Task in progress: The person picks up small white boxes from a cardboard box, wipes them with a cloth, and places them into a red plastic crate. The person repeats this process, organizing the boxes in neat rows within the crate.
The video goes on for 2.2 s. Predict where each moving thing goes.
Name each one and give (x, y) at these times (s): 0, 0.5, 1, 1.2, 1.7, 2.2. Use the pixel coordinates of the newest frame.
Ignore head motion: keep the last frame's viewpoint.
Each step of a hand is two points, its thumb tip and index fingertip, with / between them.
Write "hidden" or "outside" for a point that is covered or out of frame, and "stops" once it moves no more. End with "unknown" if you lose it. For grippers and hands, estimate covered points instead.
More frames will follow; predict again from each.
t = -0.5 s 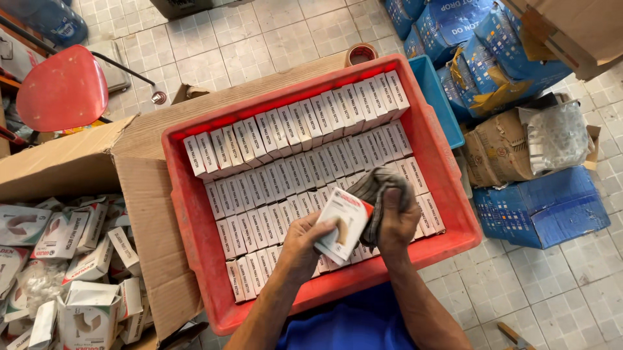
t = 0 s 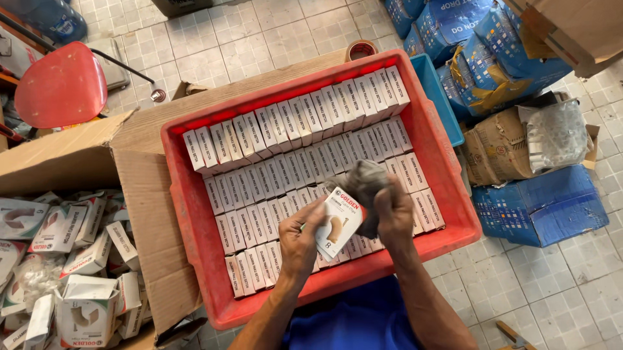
small white product box: (338, 224) (332, 229) (330, 220) (328, 229) (334, 236) (333, 244)
gray checked cloth: (368, 190) (352, 202) (354, 211) (363, 212) (367, 240) (360, 239)
left hand: (322, 217)/(333, 204) (298, 217)/(322, 209) (353, 244)/(314, 201) (321, 245)/(317, 198) (353, 274)/(340, 207) (355, 273)/(345, 212)
right hand: (373, 196)/(366, 192) (347, 215)/(351, 201) (350, 209)/(349, 203) (372, 219)/(371, 219) (348, 247)/(345, 235) (352, 251)/(346, 248)

